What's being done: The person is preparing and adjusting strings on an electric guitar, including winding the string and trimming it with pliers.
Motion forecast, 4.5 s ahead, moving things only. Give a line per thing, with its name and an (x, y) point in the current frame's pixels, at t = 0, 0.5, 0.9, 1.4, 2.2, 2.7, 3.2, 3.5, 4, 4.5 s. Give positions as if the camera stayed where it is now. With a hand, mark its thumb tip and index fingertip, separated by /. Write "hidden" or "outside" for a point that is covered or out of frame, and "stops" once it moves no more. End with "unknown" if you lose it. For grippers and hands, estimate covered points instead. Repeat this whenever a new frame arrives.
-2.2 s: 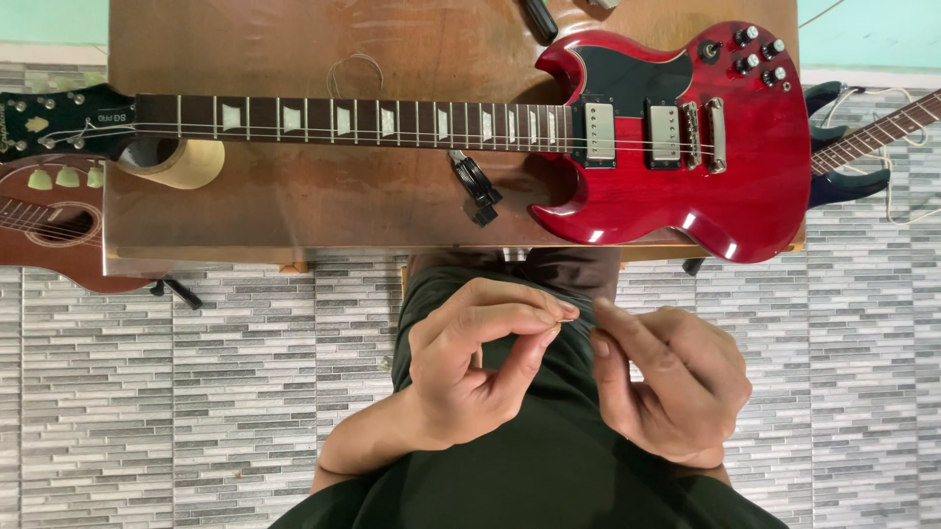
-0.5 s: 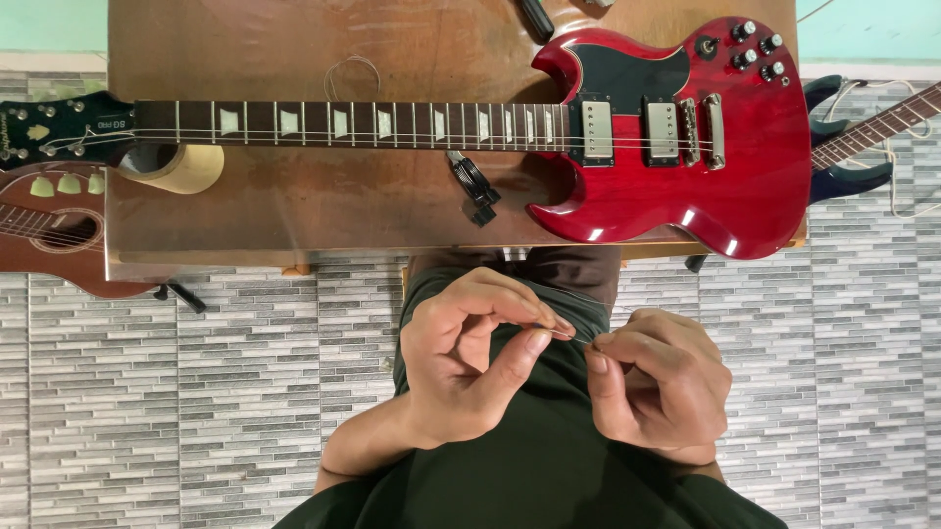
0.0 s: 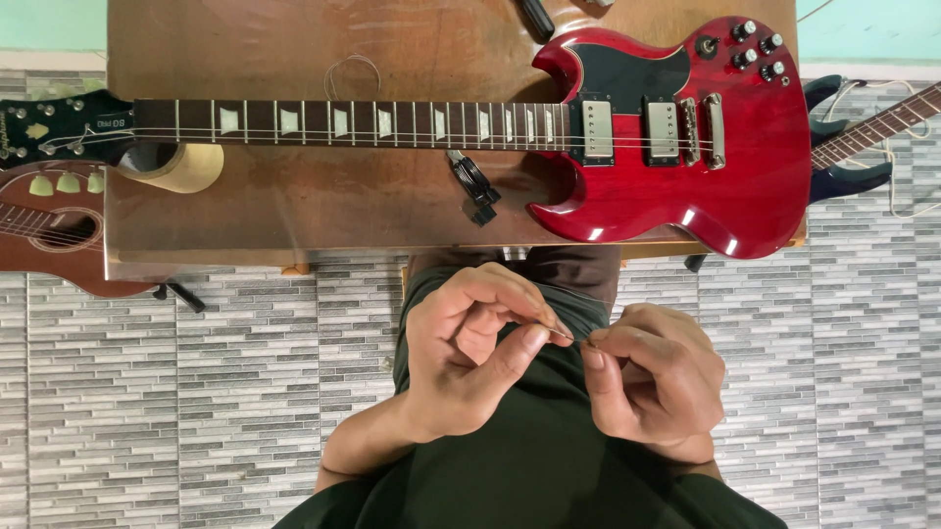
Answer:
left hand: (542, 333)/(537, 315) (543, 329)/(537, 317) (549, 328)/(545, 314) (555, 332)/(550, 318) (553, 328)/(549, 324) (559, 323)/(550, 316) (573, 333)/(559, 311) (571, 332)/(554, 320) stops
right hand: (592, 344)/(603, 341) (600, 342)/(604, 327) (610, 326)/(596, 298) (600, 340)/(601, 328) (586, 335)/(588, 325) (582, 336)/(572, 320) (598, 323)/(594, 308) (613, 335)/(607, 311) (602, 329)/(598, 306) (618, 337)/(608, 294)

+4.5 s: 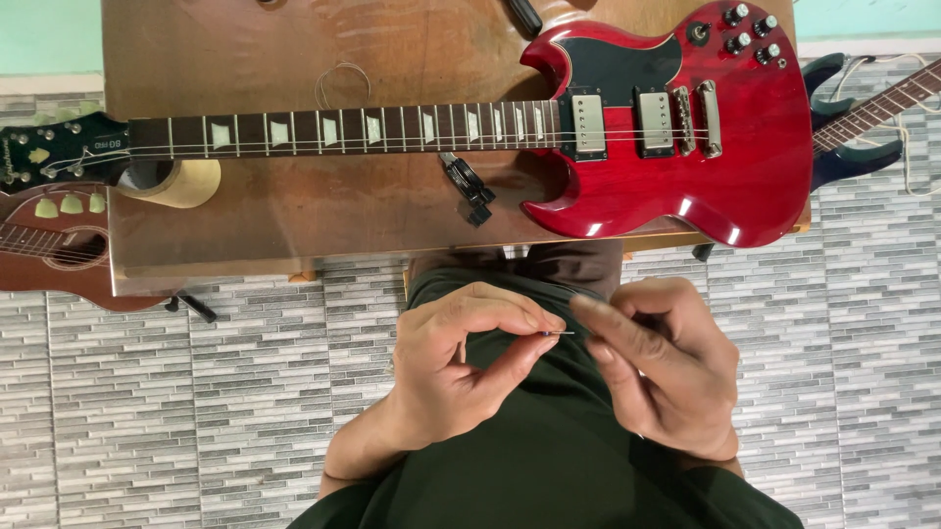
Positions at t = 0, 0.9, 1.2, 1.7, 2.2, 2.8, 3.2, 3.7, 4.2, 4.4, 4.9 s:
guitar string with purple ball end: (557, 334) (568, 343) (571, 343) (575, 348) (566, 351) (572, 345) (574, 346) (572, 352) (567, 348) (567, 339) (566, 337)
left hand: (557, 338)/(533, 329) (565, 349)/(541, 332) (567, 344)/(551, 332) (563, 342)/(552, 338) (559, 348)/(547, 341) (564, 345)/(564, 338) (566, 345)/(564, 336) (558, 343)/(557, 348) (552, 342)/(547, 345) (543, 334)/(538, 336) (547, 336)/(540, 336)
right hand: (600, 337)/(590, 294) (605, 360)/(605, 348) (608, 357)/(608, 343) (601, 353)/(602, 337) (579, 356)/(581, 340) (594, 347)/(595, 338) (594, 349)/(596, 344) (577, 360)/(588, 335) (587, 349)/(593, 337) (590, 337)/(600, 328) (594, 341)/(591, 332)

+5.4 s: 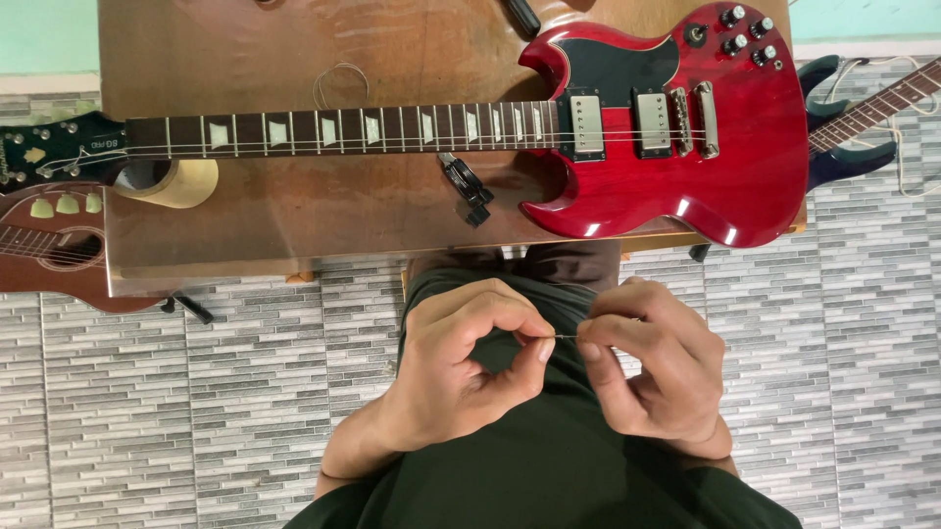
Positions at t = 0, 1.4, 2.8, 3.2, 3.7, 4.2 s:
guitar string with purple ball end: (565, 336) (558, 323) (449, 298) (441, 290) (448, 294) (523, 272)
left hand: (549, 337)/(539, 337) (554, 327)/(559, 323) (562, 312)/(563, 301) (563, 323)/(569, 312) (565, 325)/(571, 324) (521, 274)/(523, 276)
right hand: (589, 338)/(588, 333) (574, 336)/(581, 325) (594, 312)/(595, 307) (597, 317)/(595, 308) (600, 329)/(603, 317) (657, 168)/(652, 172)

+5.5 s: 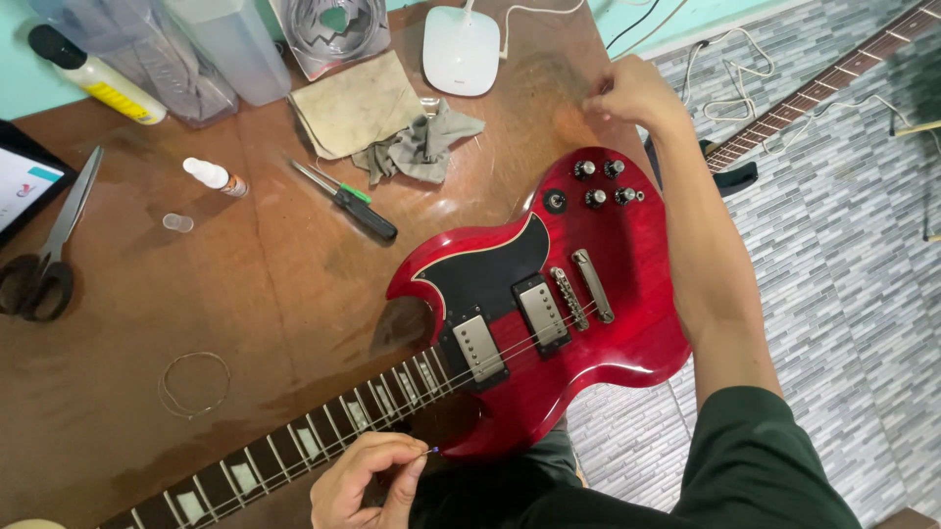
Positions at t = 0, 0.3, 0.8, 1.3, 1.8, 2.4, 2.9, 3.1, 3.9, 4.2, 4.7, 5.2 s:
guitar string with purple ball end: (428, 451) (424, 433) (420, 415) (421, 426) (417, 433) (399, 470) (395, 468) (389, 509) outside outside outside outside
short thin piece of wire: hidden hidden hidden hidden hidden (523, 141) (480, 289) (480, 365) outside outside outside outside
left hand: (422, 449)/(423, 456) (419, 434)/(421, 437) (413, 415)/(415, 419) (415, 426)/(417, 430) (413, 433)/(413, 438) (393, 470)/(394, 477) (387, 474)/(391, 478) (386, 515)/(384, 521) outside outside outside outside
right hand: (596, 108)/(598, 117) (611, 115)/(588, 116) (587, 74)/(576, 66) (591, 108)/(585, 85) (588, 112)/(585, 110) (524, 139)/(524, 136) (496, 272)/(481, 277) (445, 451)/(458, 461) outside outside outside outside

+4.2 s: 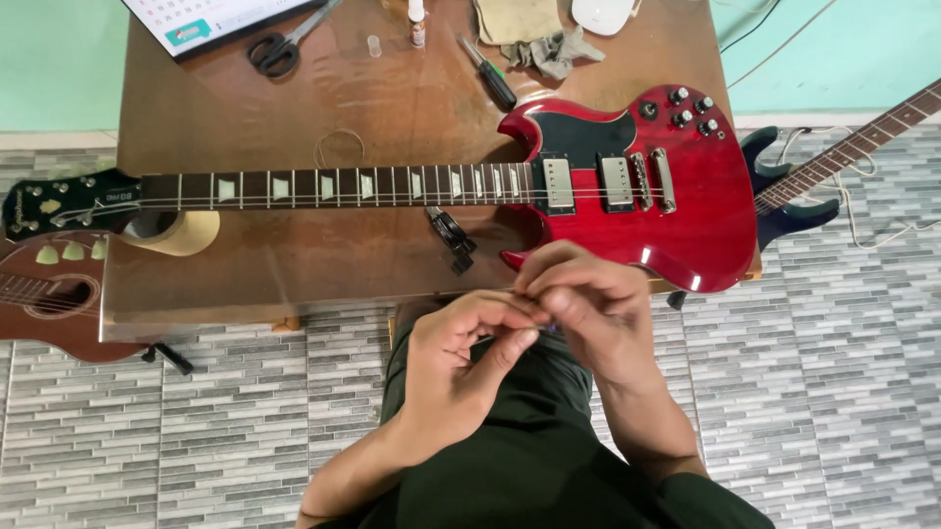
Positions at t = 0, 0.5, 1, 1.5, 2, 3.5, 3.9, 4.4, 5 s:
guitar string with purple ball end: (544, 328) (425, 330) (417, 334) (419, 336) (426, 325) (426, 331) (415, 335) (428, 325) (433, 325)
short thin piece of wire: (526, 298) (552, 335) (554, 342) (557, 340) (546, 341) (546, 342) (545, 352) (554, 343) (557, 334)
left hand: (534, 332)/(536, 326) (521, 341)/(533, 336) (526, 345)/(535, 341) (537, 350)/(536, 332) (518, 347)/(525, 339) (520, 344)/(525, 334) (521, 340)/(527, 336) (532, 342)/(538, 335) (531, 337)/(534, 334)
right hand: (548, 299)/(534, 292) (562, 346)/(561, 331) (563, 345)/(563, 337) (562, 339)/(567, 337) (591, 345)/(598, 335) (561, 342)/(568, 342) (564, 338)/(563, 346) (574, 337)/(543, 322) (583, 335)/(566, 323)

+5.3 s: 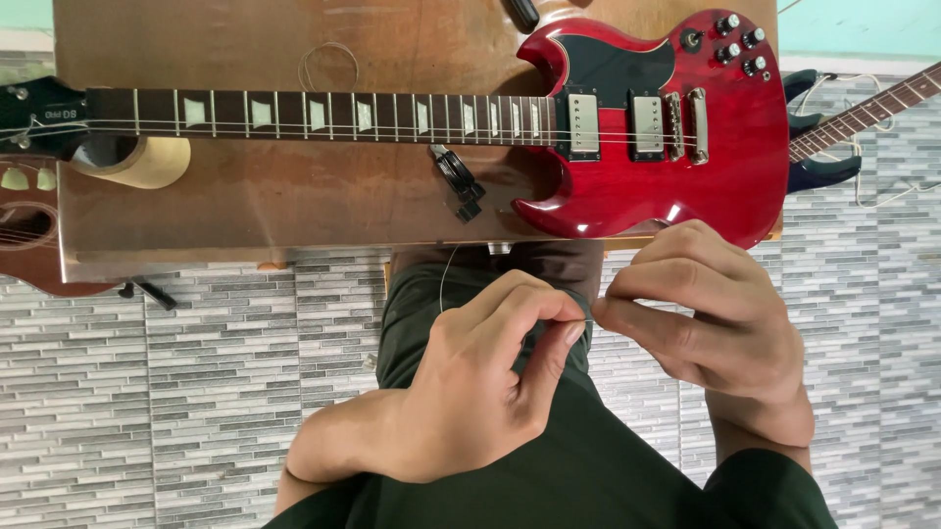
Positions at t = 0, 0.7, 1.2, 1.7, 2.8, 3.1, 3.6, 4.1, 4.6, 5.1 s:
guitar string with purple ball end: (443, 301) (458, 301) (443, 307) (443, 311) (448, 315) (461, 312) (457, 315) (464, 319) (462, 326) (457, 332)
left hand: (569, 323)/(570, 318) (564, 328)/(574, 325) (564, 325)/(574, 314) (558, 332)/(584, 334) (548, 347)/(594, 355) (576, 362)/(595, 358) (573, 358)/(595, 352) (590, 388)/(609, 388) (581, 397)/(606, 397) (584, 413)/(611, 406)
right hand: (598, 308)/(605, 313) (600, 333)/(586, 317) (598, 342)/(611, 330) (623, 324)/(613, 308) (632, 352)/(633, 337) (619, 351)/(602, 332) (602, 390)/(612, 374) (630, 378)/(617, 357) (625, 436)/(632, 422) (628, 393)/(651, 432)

